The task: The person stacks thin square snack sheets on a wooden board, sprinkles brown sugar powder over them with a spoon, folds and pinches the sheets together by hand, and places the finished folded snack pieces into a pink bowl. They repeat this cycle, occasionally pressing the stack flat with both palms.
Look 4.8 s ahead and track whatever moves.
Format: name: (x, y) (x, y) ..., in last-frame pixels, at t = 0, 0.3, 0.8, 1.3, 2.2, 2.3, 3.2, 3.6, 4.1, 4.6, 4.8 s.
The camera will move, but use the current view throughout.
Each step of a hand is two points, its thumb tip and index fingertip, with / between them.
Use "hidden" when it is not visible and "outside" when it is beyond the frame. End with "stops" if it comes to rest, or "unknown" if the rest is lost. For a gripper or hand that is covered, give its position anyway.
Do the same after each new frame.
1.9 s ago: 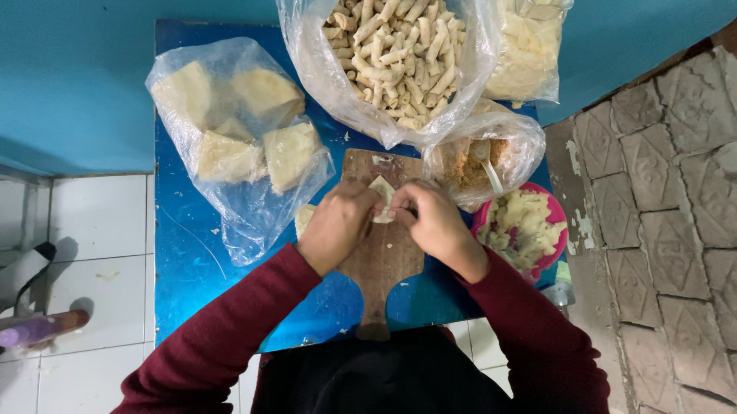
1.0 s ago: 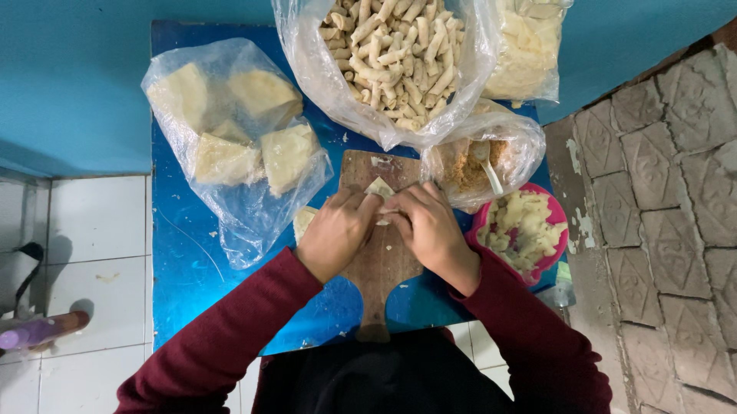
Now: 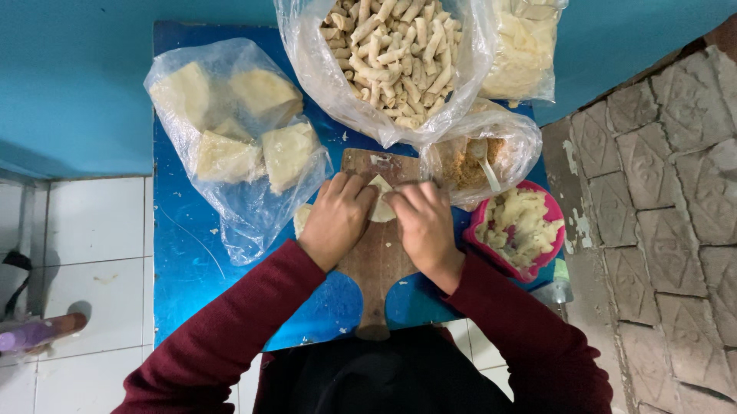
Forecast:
thin pastry wrapper, made into a roll: (379, 191) (380, 183) (395, 167) (413, 186) hidden hidden hidden hidden hidden hidden hidden
small spoon: (486, 167) (486, 167) (486, 167) (486, 167) (486, 139) (486, 140) (504, 165) (422, 195) (441, 177) (480, 162) (480, 162)
left hand: (367, 204)/(373, 190) (370, 203)/(369, 183) (370, 197)/(365, 173) (396, 193)/(398, 174) (382, 185)/(382, 165) (367, 195)/(363, 171) (369, 205)/(363, 189) (364, 204)/(362, 190) (373, 201)/(368, 192) (379, 205)/(380, 191) (380, 206)/(380, 190)
right hand: (394, 203)/(388, 194) (393, 209)/(386, 191) (412, 172)/(403, 152) (470, 182)/(476, 162) (493, 136)/(491, 130) (500, 138)/(496, 130) (531, 169)/(524, 164) (450, 199)/(442, 191) (466, 206)/(458, 193) (407, 207)/(412, 196) (405, 208)/(407, 204)

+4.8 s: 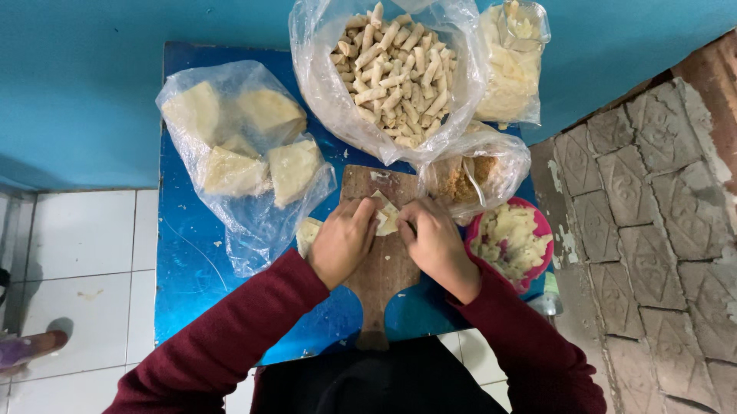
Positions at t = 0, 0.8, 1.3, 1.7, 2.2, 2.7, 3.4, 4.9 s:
thin pastry wrapper, made into a roll: (385, 214) (382, 212) (380, 209) (379, 206) (379, 203) (378, 198) (378, 217) (367, 201)
left hand: (377, 220)/(377, 205) (370, 230)/(378, 220) (376, 232)/(373, 218) (369, 214)/(364, 207) (365, 221)/(368, 207) (365, 216)/(372, 204) (361, 219)/(365, 211) (350, 221)/(348, 209)
right hand: (400, 223)/(402, 219) (392, 223)/(396, 210) (392, 221)/(390, 214) (388, 216)/(392, 212) (398, 217)/(388, 212) (398, 217)/(384, 209) (387, 214)/(386, 209) (386, 222)/(371, 190)

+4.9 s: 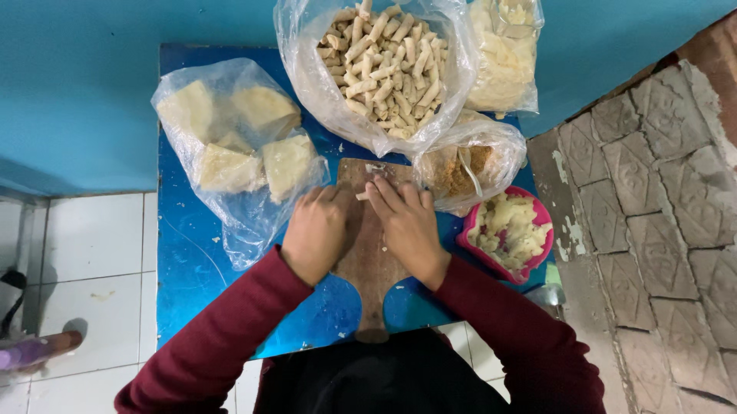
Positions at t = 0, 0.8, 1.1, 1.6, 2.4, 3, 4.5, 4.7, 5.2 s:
thin pastry wrapper, made into a roll: (366, 195) (412, 146) hidden hidden hidden hidden hidden hidden hidden
small stack of pastry wrappers: hidden (325, 237) (338, 234) (367, 214) (341, 206) (361, 209) (339, 202) (346, 204) (367, 206)
thin pastry wrapper sheet: hidden hidden hidden hidden (412, 174) (376, 196) stops
left hand: (349, 216)/(348, 204) (316, 223)/(318, 218) (332, 230)/(324, 221) (350, 207)/(363, 185) (327, 212)/(322, 180) (347, 235)/(335, 181) (339, 214)/(317, 174) (335, 222)/(321, 176) (358, 227)/(327, 179)
right hand: (386, 216)/(370, 185) (411, 145)/(412, 127) (397, 137)/(418, 102) (371, 223)/(377, 214) (419, 182)/(419, 177) (368, 234)/(369, 219) (377, 228)/(376, 221) (369, 240)/(373, 220) (374, 232)/(374, 216)

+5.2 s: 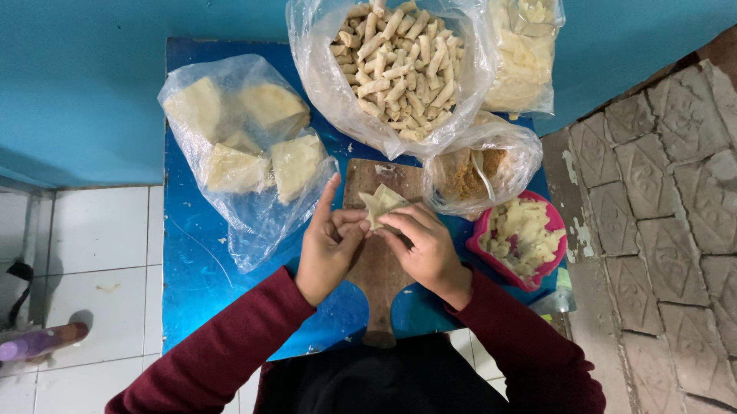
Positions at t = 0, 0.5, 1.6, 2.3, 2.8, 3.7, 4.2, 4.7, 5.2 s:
small stack of pastry wrappers: (375, 207) (372, 218) (370, 222) (345, 241) (330, 249) (377, 236) stops
clear plastic bag of pastry wrappers: (245, 147) (245, 147) (245, 147) (245, 147) (245, 147) (245, 147) (245, 147) (242, 133) (240, 133)
thin pastry wrapper sheet: hidden hidden (377, 224) (419, 192) (380, 209) (378, 216) stops
left hand: (365, 227)/(335, 178) (368, 232)/(339, 182) (371, 236)/(360, 201) (331, 248)/(338, 233) (315, 241)/(323, 237) (374, 242)/(366, 221) (304, 221)/(304, 218) (265, 176)/(265, 165) (250, 163)/(224, 145)
right hand: (382, 233)/(382, 216) (382, 237)/(381, 228) (383, 240)/(377, 218) (439, 186)/(421, 187) (388, 228)/(380, 213) (390, 234)/(388, 206) (397, 228)/(400, 195) (395, 229)/(398, 200) (395, 231)/(397, 204)

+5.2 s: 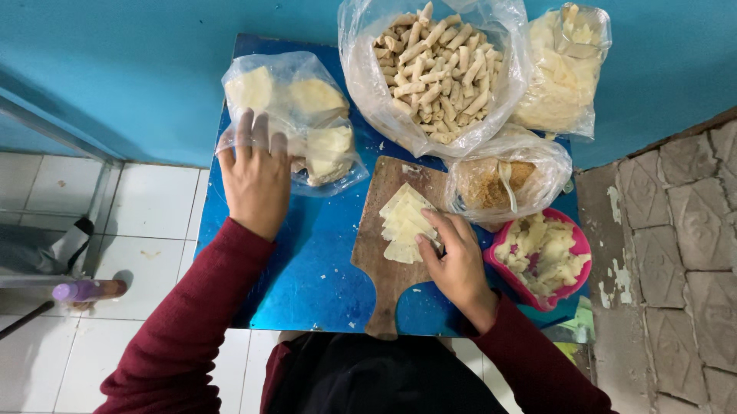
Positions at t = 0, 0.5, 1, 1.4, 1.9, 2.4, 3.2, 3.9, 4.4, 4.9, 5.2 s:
small stack of pastry wrappers: hidden hidden (381, 216) (404, 244) (410, 236) (402, 241) (403, 250) stops
left hand: (295, 154)/(275, 136) (276, 157)/(271, 155) (364, 239)/(370, 222) (397, 240)/(406, 234) (402, 256)/(413, 220) (399, 249)/(406, 216) (405, 260)/(405, 251) (407, 261)/(401, 257) (407, 259)/(408, 250) (409, 260)/(404, 256) (410, 270)/(400, 256)
right hand: (420, 238)/(425, 211) (422, 238)/(427, 211) (419, 238)/(394, 235) (417, 245)/(409, 238) (425, 254)/(423, 245) (455, 242)/(444, 236) (425, 257)/(420, 249) (432, 259)/(425, 254) (418, 263)/(419, 257) (438, 254)/(431, 249) (413, 269)/(423, 251)

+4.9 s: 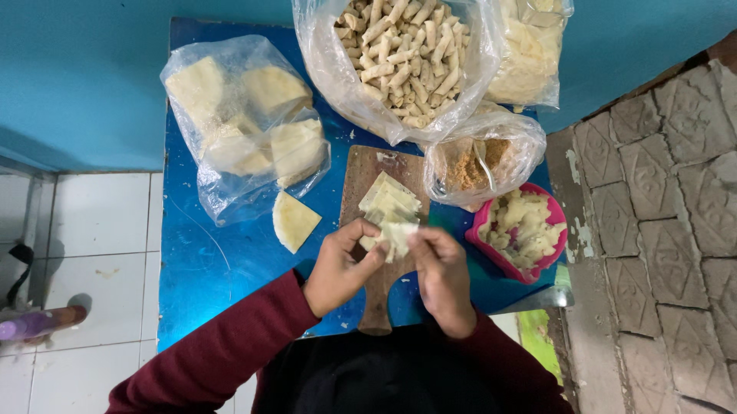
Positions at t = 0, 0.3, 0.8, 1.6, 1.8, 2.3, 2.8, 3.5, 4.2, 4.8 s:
small stack of pastry wrappers: (380, 239) (384, 239) (380, 233) (378, 238) (375, 239) (373, 237) (375, 239) (358, 222) (360, 237) (369, 248)
left hand: (387, 248)/(381, 244) (389, 258)/(378, 245) (383, 238)/(379, 223) (383, 242)/(388, 236) (383, 242)/(385, 233) (381, 241)/(379, 223) (389, 252)/(391, 224) (376, 225)/(367, 195) (364, 229)/(370, 220) (380, 250)/(375, 244)
right hand: (414, 237)/(407, 233) (392, 256)/(400, 237) (413, 241)/(418, 235) (409, 258)/(401, 252) (404, 265)/(399, 265) (405, 262)/(398, 257) (406, 263)/(398, 256) (395, 261)/(388, 246) (405, 271)/(393, 250) (402, 252)/(394, 215)

